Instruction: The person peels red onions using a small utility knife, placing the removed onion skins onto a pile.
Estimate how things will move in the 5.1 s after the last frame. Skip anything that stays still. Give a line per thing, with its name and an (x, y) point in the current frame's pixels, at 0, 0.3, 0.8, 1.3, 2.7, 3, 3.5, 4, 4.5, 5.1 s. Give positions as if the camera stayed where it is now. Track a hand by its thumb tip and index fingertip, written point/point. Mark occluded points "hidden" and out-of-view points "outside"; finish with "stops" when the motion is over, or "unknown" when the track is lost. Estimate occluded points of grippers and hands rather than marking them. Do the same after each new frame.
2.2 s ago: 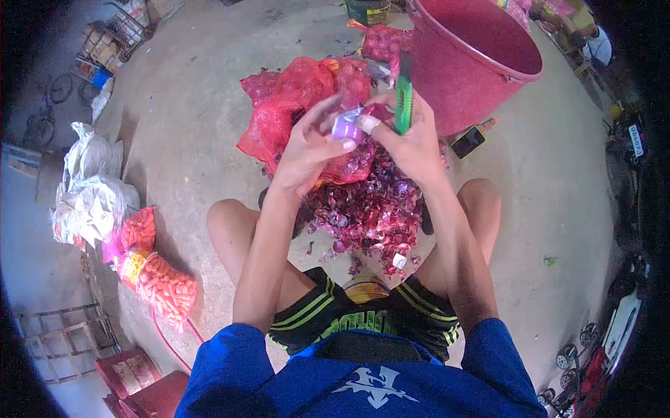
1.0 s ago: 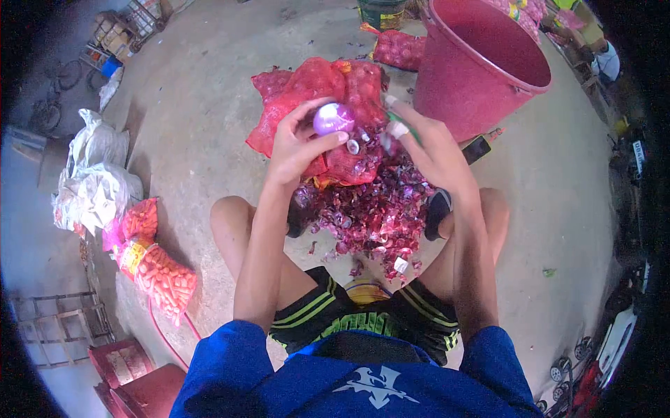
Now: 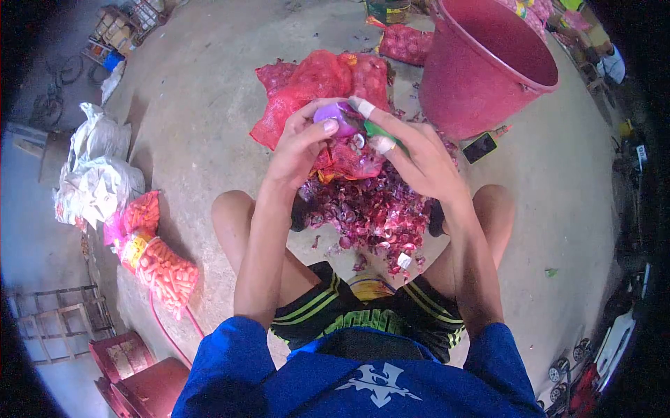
green utility knife: (377, 130) (379, 116) (371, 112) (369, 112) (394, 90) (374, 122) (392, 93) (438, 74) (400, 104) (386, 132)
red onion: (335, 119) (342, 122) (334, 108) (336, 113) (334, 103) (332, 103) (350, 108) (332, 97) (339, 96) (351, 112)
left hand: (334, 121)/(341, 101) (342, 131)/(349, 101) (338, 121)/(330, 85) (356, 130)/(339, 82) (356, 125)/(323, 73) (353, 125)/(327, 79) (366, 133)/(345, 80) (344, 111)/(322, 74) (321, 91)/(321, 74) (361, 133)/(338, 91)
right hand: (383, 143)/(364, 107) (392, 134)/(373, 93) (378, 134)/(373, 88) (377, 129)/(360, 95) (398, 103)/(392, 71) (380, 129)/(373, 79) (395, 103)/(387, 70) (437, 93)/(435, 60) (407, 122)/(404, 87) (390, 144)/(390, 90)

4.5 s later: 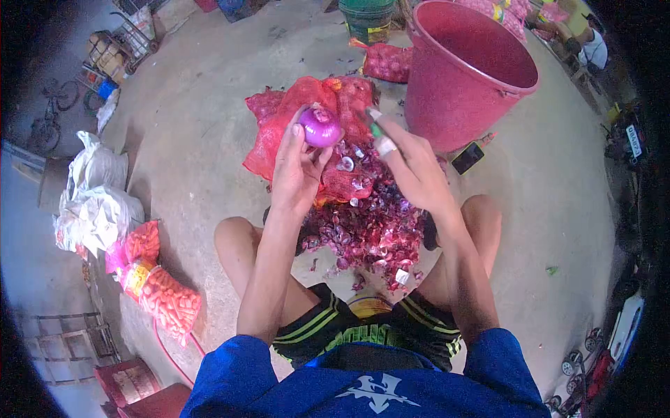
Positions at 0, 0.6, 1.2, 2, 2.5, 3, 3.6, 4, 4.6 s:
green utility knife: (376, 131) (364, 159) (373, 166) (372, 170) (393, 179) (407, 184) (408, 186) (408, 182) (407, 176)
red onion: (320, 127) (331, 142) (341, 156) (338, 167) (350, 211) hidden hidden hidden hidden
left hand: (302, 125)/(303, 107) (342, 162)/(318, 123) (335, 155)/(337, 138) (311, 146)/(352, 156) (342, 171)/(361, 186) (491, 39)/(463, 5) (372, 188)/(365, 149) (344, 189)/(342, 159) (113, 106)/(152, 70)
right hand: (383, 148)/(379, 113) (369, 169)/(365, 119) (379, 177)/(372, 134) (378, 182)/(364, 144) (411, 195)/(408, 179) (421, 203)/(410, 181) (407, 202)/(407, 180) (406, 203)/(402, 174) (403, 192)/(400, 165)

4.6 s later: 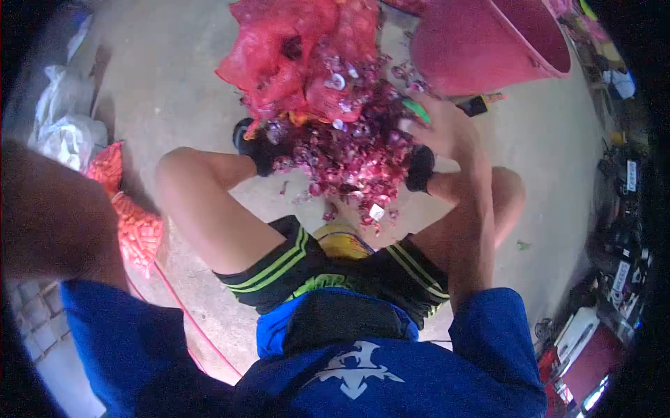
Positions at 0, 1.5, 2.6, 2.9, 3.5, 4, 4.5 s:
green utility knife: (417, 110) (369, 68) (566, 101) (563, 102) (554, 104) (545, 107) (395, 79)
red onion: hidden (313, 67) (336, 52) hidden hidden hidden (361, 67)
right hand: (409, 126)/(410, 94) (386, 79)/(380, 56) (577, 81)/(567, 51) unknown

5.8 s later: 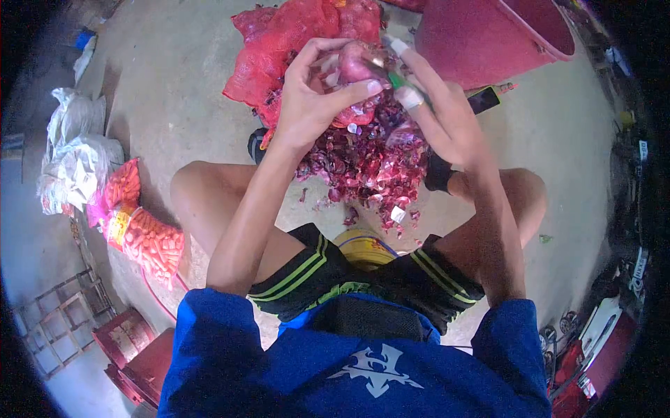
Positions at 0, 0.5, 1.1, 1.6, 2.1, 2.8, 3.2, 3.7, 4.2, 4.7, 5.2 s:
green utility knife: (397, 80) (401, 87) (395, 89) (387, 77) (406, 86) (406, 68) (415, 76) (426, 88) (427, 75) (385, 68) (409, 88)
red onion: (358, 66) (360, 68) (353, 79) (356, 75) (353, 73) (366, 49) (342, 45) (344, 51) (338, 46) (333, 44) (338, 47)
left hand: (377, 88)/(353, 44) (368, 90)/(355, 45) (353, 92)/(355, 55) (352, 86)/(356, 58) (335, 86)/(353, 41) (384, 69)/(360, 29) (348, 75)/(327, 18) (354, 71)/(334, 21) (349, 72)/(323, 21) (346, 66)/(323, 22) (344, 65)/(333, 27)
right hand: (407, 91)/(398, 40) (402, 97)/(391, 45) (398, 99)/(378, 56) (399, 87)/(377, 55) (407, 65)/(376, 46) (406, 47)/(391, 26) (418, 64)/(411, 47) (421, 66)/(408, 60) (424, 90)/(417, 59) (394, 84)/(388, 53) (406, 73)/(392, 48)

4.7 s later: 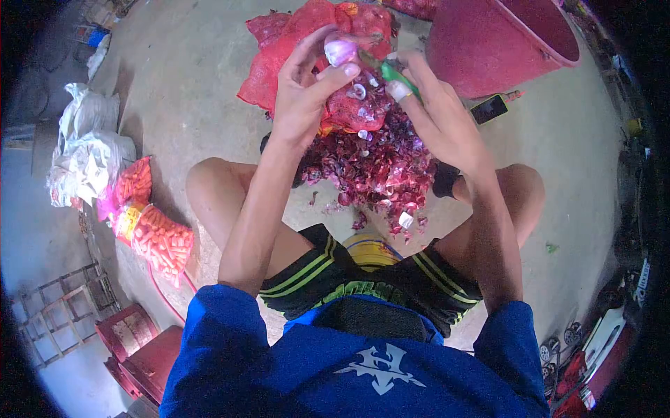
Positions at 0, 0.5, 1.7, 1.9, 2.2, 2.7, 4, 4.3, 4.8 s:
green utility knife: (393, 74) (414, 93) (397, 56) (425, 53) (442, 56) (464, 56) (400, 61) (420, 58) (449, 57)
red onion: (344, 51) (349, 54) (364, 63) (372, 73) (385, 78) (389, 78) (364, 71) (360, 63) (364, 73)
left hand: (356, 72)/(335, 30) (354, 71)/(345, 35) (370, 86)/(354, 33) (378, 99)/(361, 32) (397, 98)/(382, 54) (398, 97)/(387, 55) (341, 64)/(360, 54) (344, 72)/(355, 42) (375, 102)/(363, 46)
right hand: (400, 89)/(395, 60) (412, 79)/(400, 55) (406, 69)/(391, 44) (409, 65)/(401, 38) (403, 75)/(407, 35) (427, 54)/(437, 24) (417, 76)/(394, 37) (441, 53)/(427, 21) (408, 65)/(412, 33)

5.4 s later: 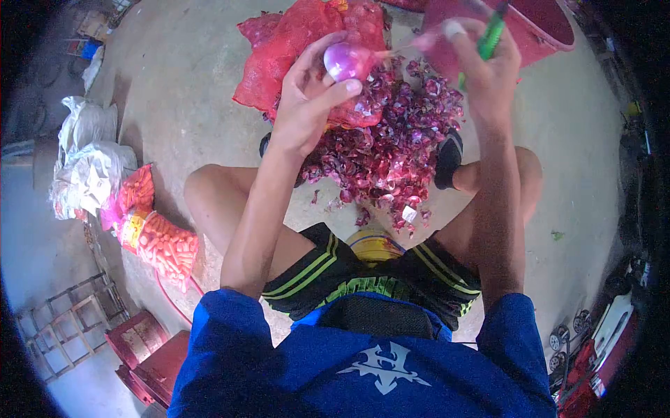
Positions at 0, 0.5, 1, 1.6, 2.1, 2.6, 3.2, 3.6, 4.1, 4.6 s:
green utility knife: (489, 40) (401, 51) (368, 64) (381, 53) (392, 43) (387, 75) (382, 74) (384, 75) (387, 78) (389, 86)
red onion: (347, 63) (334, 56) (332, 61) (304, 47) (328, 46) (331, 46) (339, 56) (346, 55) (350, 54) (351, 61)
left hand: (358, 85)/(338, 36) (348, 75)/(318, 35) (351, 77)/(318, 41) (333, 69)/(289, 31) (325, 61)/(310, 29) (318, 56)/(312, 34) (311, 49)/(334, 42) (316, 45)/(334, 40) (315, 44)/(339, 41) (320, 44)/(360, 49)
right hand: (452, 29)/(457, 13) (406, 69)/(405, 23) (380, 82)/(381, 28) (394, 63)/(395, 45) (398, 62)/(394, 17) (393, 87)/(383, 27) (393, 90)/(385, 30) (396, 90)/(386, 32) (398, 95)/(388, 34) (400, 98)/(389, 38)

